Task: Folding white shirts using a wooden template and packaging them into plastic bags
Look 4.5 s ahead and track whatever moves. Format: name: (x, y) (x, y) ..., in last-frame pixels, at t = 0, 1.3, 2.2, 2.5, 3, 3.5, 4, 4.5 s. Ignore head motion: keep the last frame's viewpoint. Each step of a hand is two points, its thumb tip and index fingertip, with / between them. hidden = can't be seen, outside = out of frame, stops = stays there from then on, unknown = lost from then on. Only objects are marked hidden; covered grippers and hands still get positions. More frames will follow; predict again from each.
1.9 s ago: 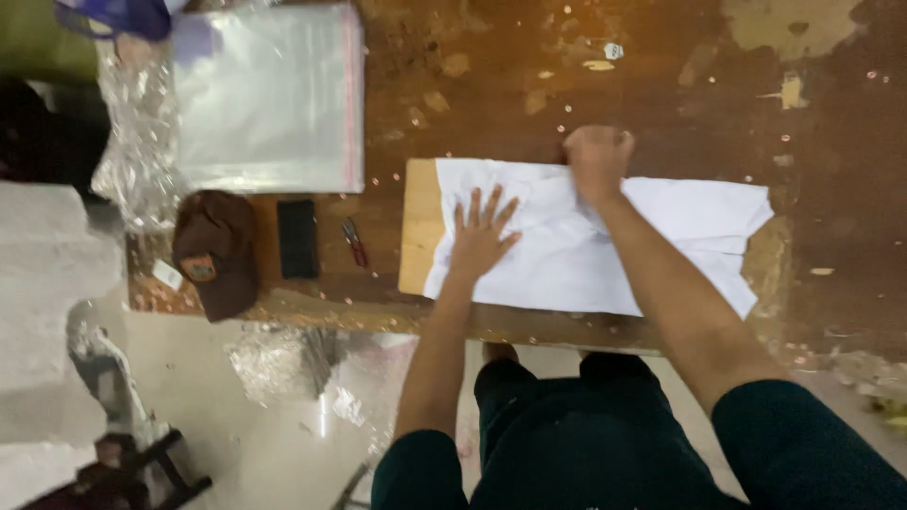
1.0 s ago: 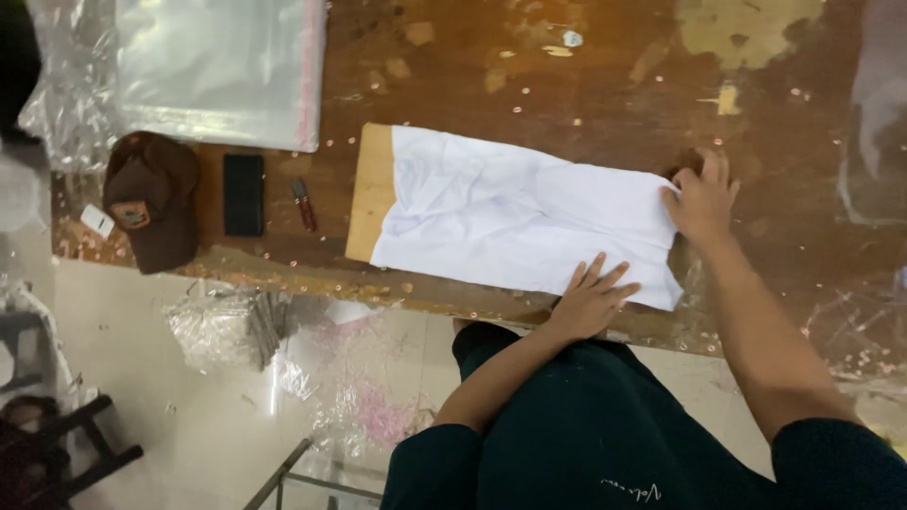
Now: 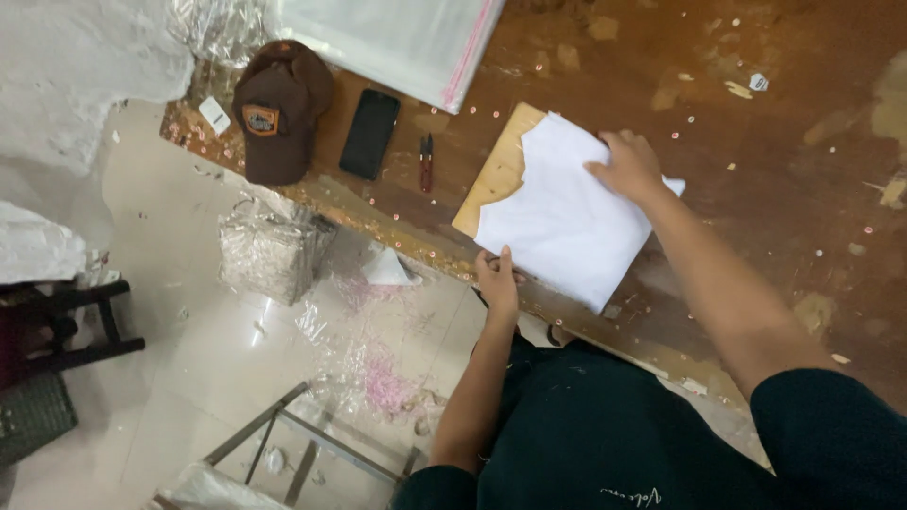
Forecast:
white shirt: (570, 213) (613, 215) (633, 219) (643, 209) (631, 222) (623, 245) (644, 216) (623, 220)
wooden template board: (499, 167) (598, 303) (649, 342) (732, 395) (848, 223) stops
left hand: (503, 249)/(488, 252) (549, 262)/(536, 254) (609, 191)/(614, 154) (638, 236)/(652, 200) (597, 264)/(564, 233) (573, 288)/(549, 267) (633, 307)/(648, 275) (463, 50)/(453, 34)
right hand: (589, 164)/(601, 136) (687, 244)/(697, 238) (689, 402)/(678, 400) (769, 479)/(759, 470) (765, 268)/(769, 258) (668, 276)/(675, 269) (626, 234)/(631, 232) (622, 227)/(625, 239)

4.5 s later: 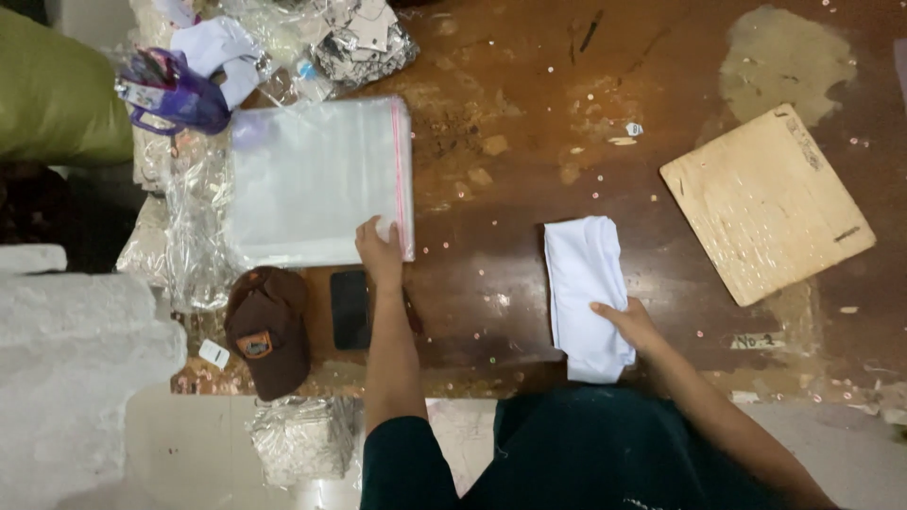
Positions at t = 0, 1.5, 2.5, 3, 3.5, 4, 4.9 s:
white shirt: (588, 295) (742, 354) (646, 386) (650, 353) (638, 305) (640, 283) (633, 300)
clear plastic bag: (320, 181) (577, 273) (569, 265) (602, 277) (635, 284) (671, 326) (639, 302)
left hand: (393, 226)/(380, 218) (650, 356)/(655, 328) (625, 319)/(637, 312) (650, 356)/(671, 345) (705, 381)/(711, 364) (740, 447)/(756, 416) (601, 356)/(573, 346)
right hand: (590, 304)/(600, 307) (737, 377)/(743, 368) (692, 431)/(676, 416) (663, 389)/(657, 374) (652, 342)/(653, 330) (644, 312)/(656, 303) (661, 352)/(674, 315)

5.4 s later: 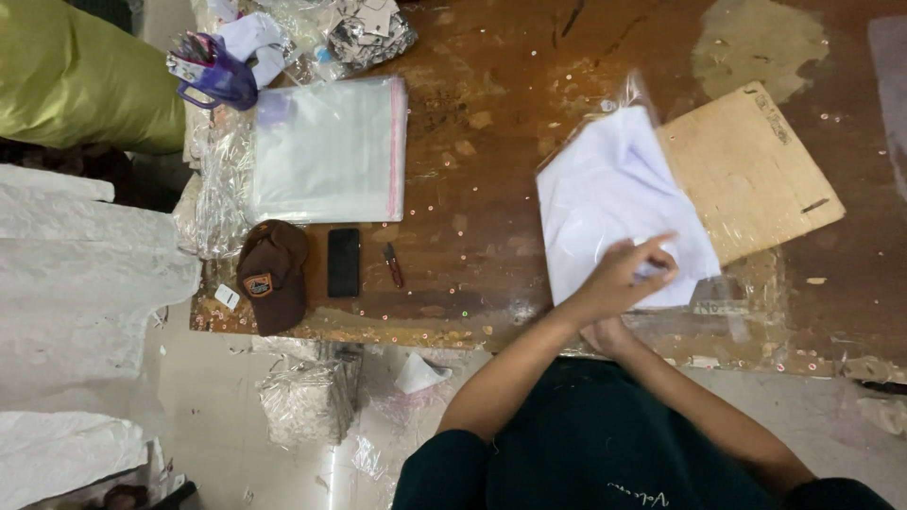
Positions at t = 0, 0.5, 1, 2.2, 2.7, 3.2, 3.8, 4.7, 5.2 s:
white shirt: (621, 210) (598, 229) (586, 206) (587, 212) (582, 216) (580, 216) (579, 224) (574, 235) (577, 242)
clear plastic bag: (621, 210) (601, 236) (588, 222) (588, 221) (582, 226) (579, 230) (580, 232) (575, 237) (578, 241)
left hand: (674, 279)/(678, 238) (571, 338)/(555, 285) (550, 318)/(530, 283) (541, 312)/(546, 309) (513, 300)/(522, 305) (500, 306)/(503, 287) (511, 325)/(512, 316) (552, 298)/(549, 272) (536, 315)/(528, 285)
right hand: (602, 285)/(577, 281) (631, 319)/(641, 307) (614, 301)/(636, 273) (547, 336)/(554, 327) (732, 321)/(730, 328) (814, 316)/(853, 303) (661, 319)/(647, 310) (607, 294)/(608, 274) (622, 316)/(632, 283)

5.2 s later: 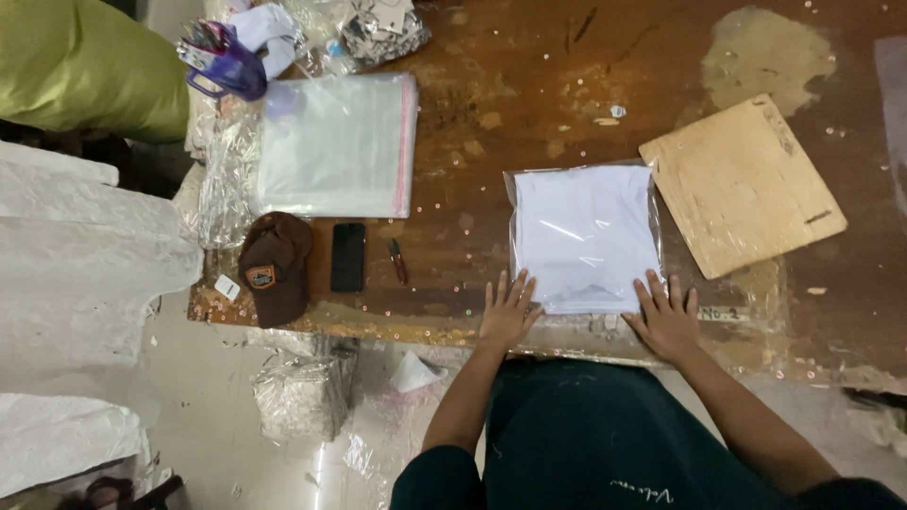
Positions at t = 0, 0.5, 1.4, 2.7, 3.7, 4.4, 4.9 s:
white shirt: (585, 238) (573, 233) (559, 258) (564, 155) (567, 190) (547, 165) hidden
clear plastic bag: (585, 238) (573, 233) (560, 261) (565, 174) (568, 204) (548, 169) hidden
left hand: (542, 309)/(534, 280) (566, 263)/(565, 253) (553, 276)/(549, 252) (558, 178)/(554, 162) (560, 206)/(555, 188) (546, 237)/(535, 208) (570, 283)/(569, 255)
right hand: (626, 314)/(637, 282) (597, 311)/(618, 272) (560, 276)/(565, 247) (563, 186)/(571, 165) (564, 215)/(572, 191) (572, 117)/(586, 119) (600, 220)/(605, 214)

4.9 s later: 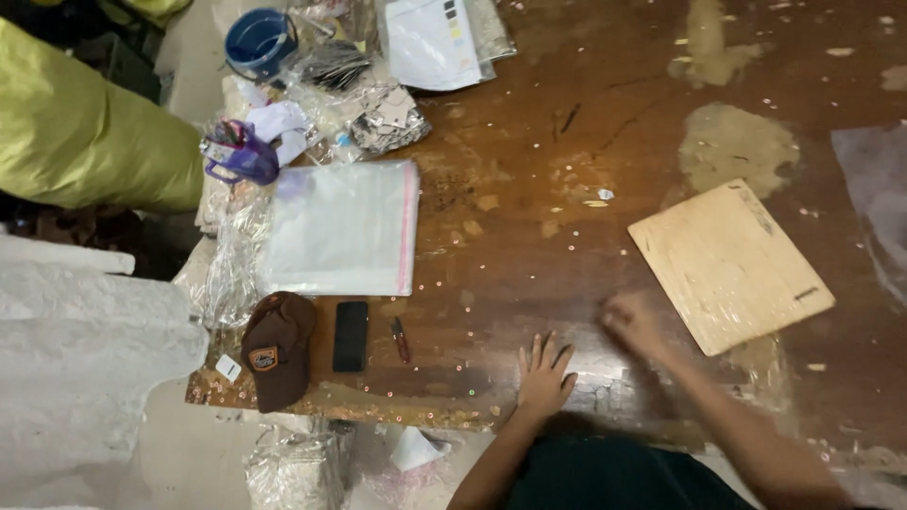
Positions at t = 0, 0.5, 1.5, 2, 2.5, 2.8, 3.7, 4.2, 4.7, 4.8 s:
white shirt: hidden hidden outside outside outside outside (602, 501) outside (664, 355) (610, 351)
left hand: (574, 375)/(571, 345) (588, 427)/(595, 395) outside outside outside outside (558, 480)/(550, 475) outside (512, 428)/(510, 430) (484, 432)/(473, 425)
right hand: (599, 314)/(603, 305) (600, 420)/(600, 394) outside outside outside outside outside outside (576, 282)/(569, 259) (535, 320)/(521, 294)

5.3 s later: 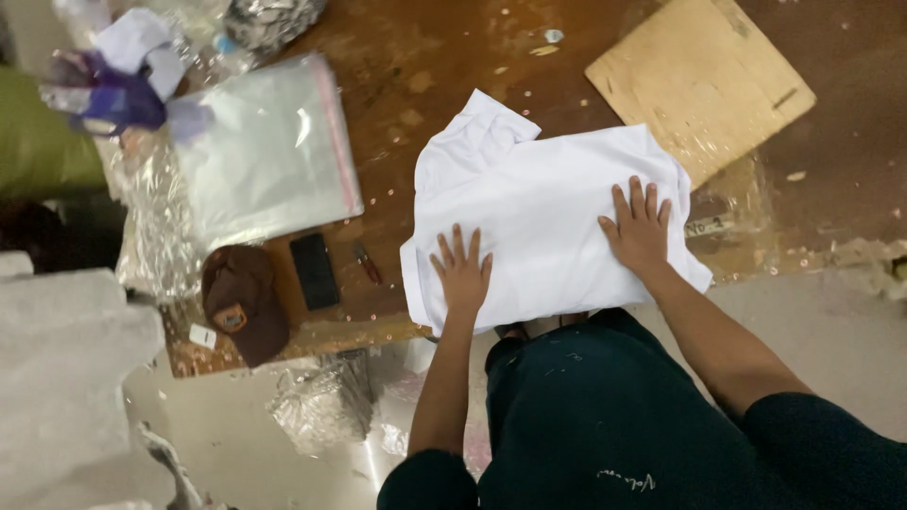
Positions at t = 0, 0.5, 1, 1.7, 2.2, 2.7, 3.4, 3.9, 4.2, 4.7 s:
wooden template board: (701, 85) (701, 85) (701, 85) (725, 50) (719, 79) (681, 15) (459, 214) (463, 210) stops
white shirt: (550, 220) (556, 185) (551, 172) (560, 187) stops
left hand: (490, 255)/(475, 231) (488, 177)/(472, 157) (486, 167)/(468, 145) (481, 234)/(468, 212) (483, 264)/(467, 241) (466, 262)/(446, 237) (404, 279)/(389, 267) (413, 280)/(393, 268) (434, 329)/(440, 337) (495, 342)/(493, 330)
right hand: (598, 218)/(615, 189) (592, 144)/(609, 118) (586, 133)/(605, 104) (742, 74)/(761, 63) (748, 99)/(791, 95) (700, 20)/outside (474, 207)/(475, 187) (565, 303)/(564, 275) (676, 295)/(690, 296) (666, 287)/(649, 301)

